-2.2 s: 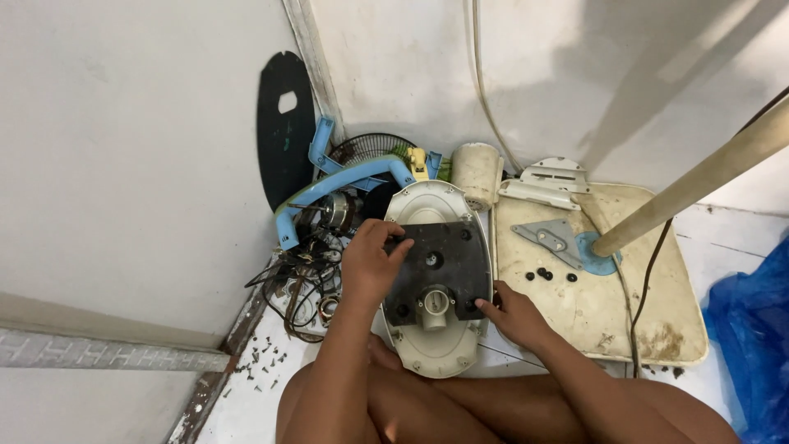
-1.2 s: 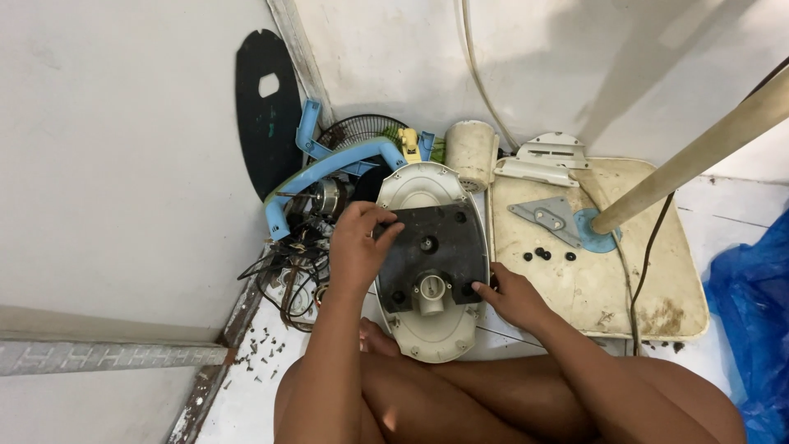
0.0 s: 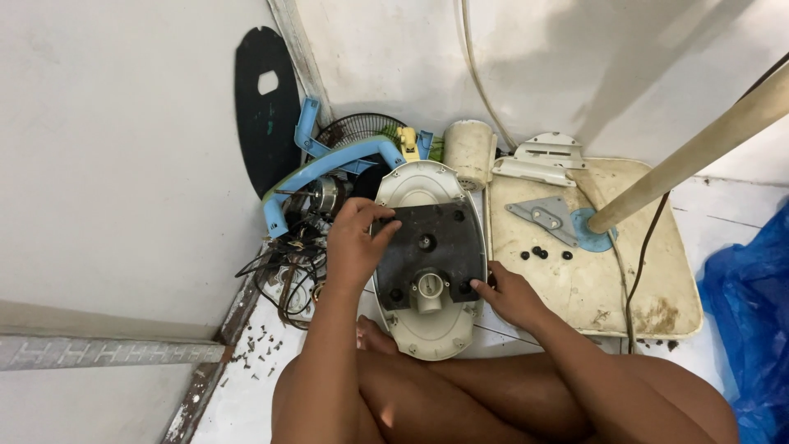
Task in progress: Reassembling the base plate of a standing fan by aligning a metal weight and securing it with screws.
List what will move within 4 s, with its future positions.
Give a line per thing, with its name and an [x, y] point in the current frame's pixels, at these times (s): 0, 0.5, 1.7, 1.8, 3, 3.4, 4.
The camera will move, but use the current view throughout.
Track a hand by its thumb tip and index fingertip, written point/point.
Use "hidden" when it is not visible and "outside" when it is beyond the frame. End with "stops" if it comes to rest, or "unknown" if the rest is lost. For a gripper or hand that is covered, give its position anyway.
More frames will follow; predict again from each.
right hand: [475, 282]/[486, 270] [475, 281]/[486, 270] [476, 283]/[487, 269] [475, 284]/[486, 270] [474, 285]/[486, 272] [473, 287]/[486, 272] [462, 301]/[474, 272]

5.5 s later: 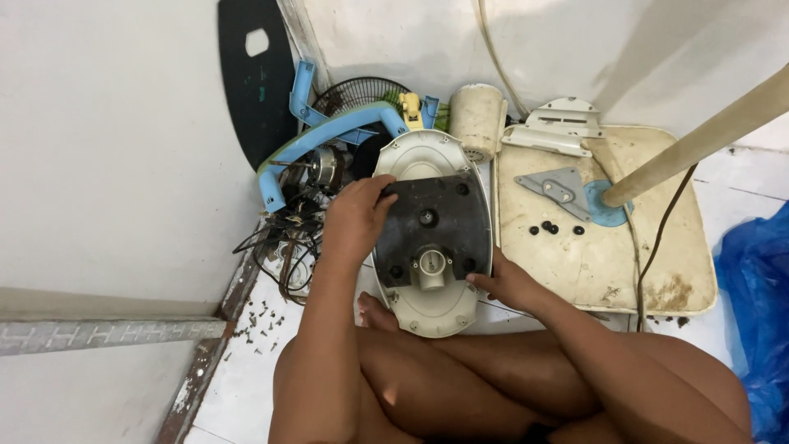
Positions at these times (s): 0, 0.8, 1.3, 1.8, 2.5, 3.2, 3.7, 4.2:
left hand: [397, 198]/[393, 176] [395, 190]/[379, 185] [382, 201]/[390, 176] [394, 188]/[367, 191] [388, 198]/[382, 190] [388, 190]/[374, 183] [393, 188]/[385, 173] [389, 192]/[390, 175]

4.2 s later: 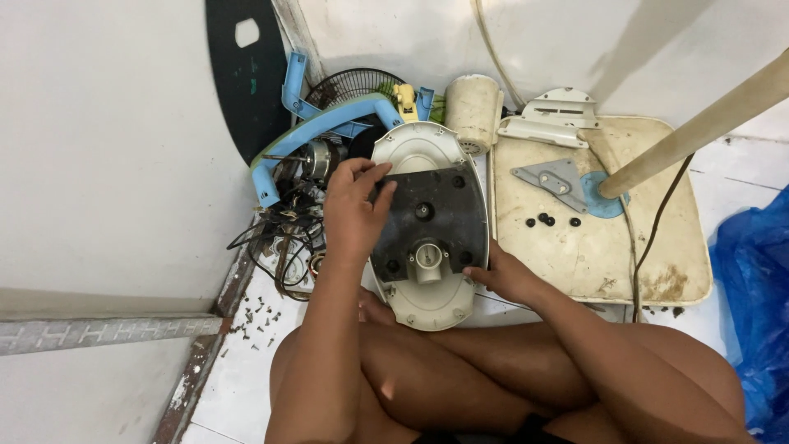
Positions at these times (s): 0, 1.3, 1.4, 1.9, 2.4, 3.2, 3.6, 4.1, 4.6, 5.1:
left hand: [386, 184]/[387, 166] [398, 186]/[387, 174] [396, 185]/[385, 170] [396, 185]/[384, 183] [374, 171]/[376, 153] [407, 196]/[390, 185] [399, 195]/[387, 180] [405, 202]/[392, 188] [400, 194]/[382, 182] [398, 183]/[376, 176]

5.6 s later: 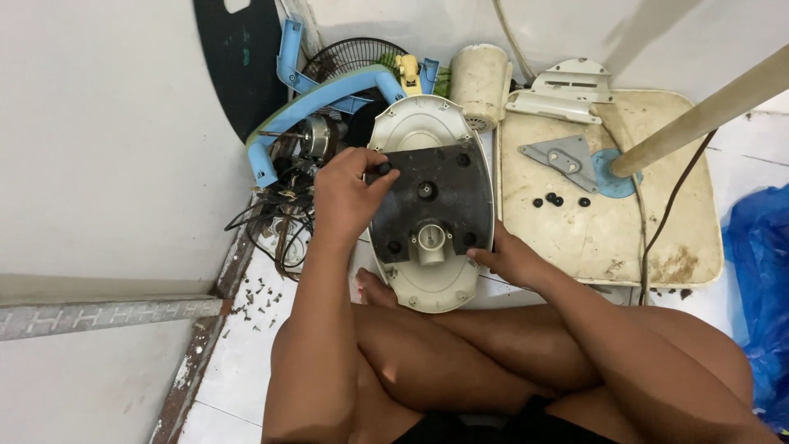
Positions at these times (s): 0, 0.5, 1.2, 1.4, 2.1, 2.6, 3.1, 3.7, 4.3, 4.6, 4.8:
right hand: [471, 252]/[482, 226] [470, 254]/[480, 226] [469, 252]/[480, 227] [468, 252]/[480, 225] [470, 253]/[481, 227] [470, 253]/[481, 229] [469, 253]/[481, 225] [472, 246]/[497, 190] [469, 249]/[498, 193] [472, 247]/[500, 196] [486, 229]/[501, 202]

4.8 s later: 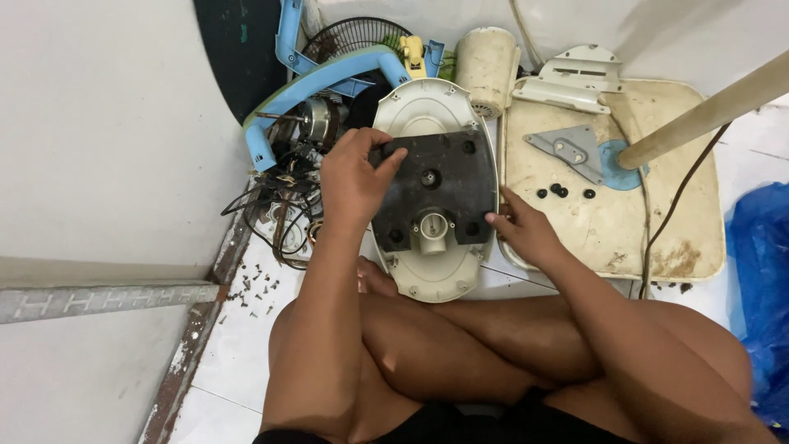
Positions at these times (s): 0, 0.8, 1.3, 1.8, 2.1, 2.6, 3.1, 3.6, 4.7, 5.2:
left hand: [405, 152]/[388, 144] [402, 153]/[385, 144] [393, 150]/[375, 137] [400, 153]/[374, 144] [398, 152]/[376, 142] [396, 151]/[374, 142] [391, 145]/[374, 136] [392, 145]/[373, 137] [400, 151]/[382, 144] [393, 148]/[376, 140]
right hand: [491, 218]/[507, 191] [493, 228]/[493, 198] [500, 221]/[495, 197] [497, 218]/[496, 200] [496, 217]/[497, 201] [492, 226]/[493, 199] [493, 225]/[493, 198] [501, 221]/[495, 198] stops

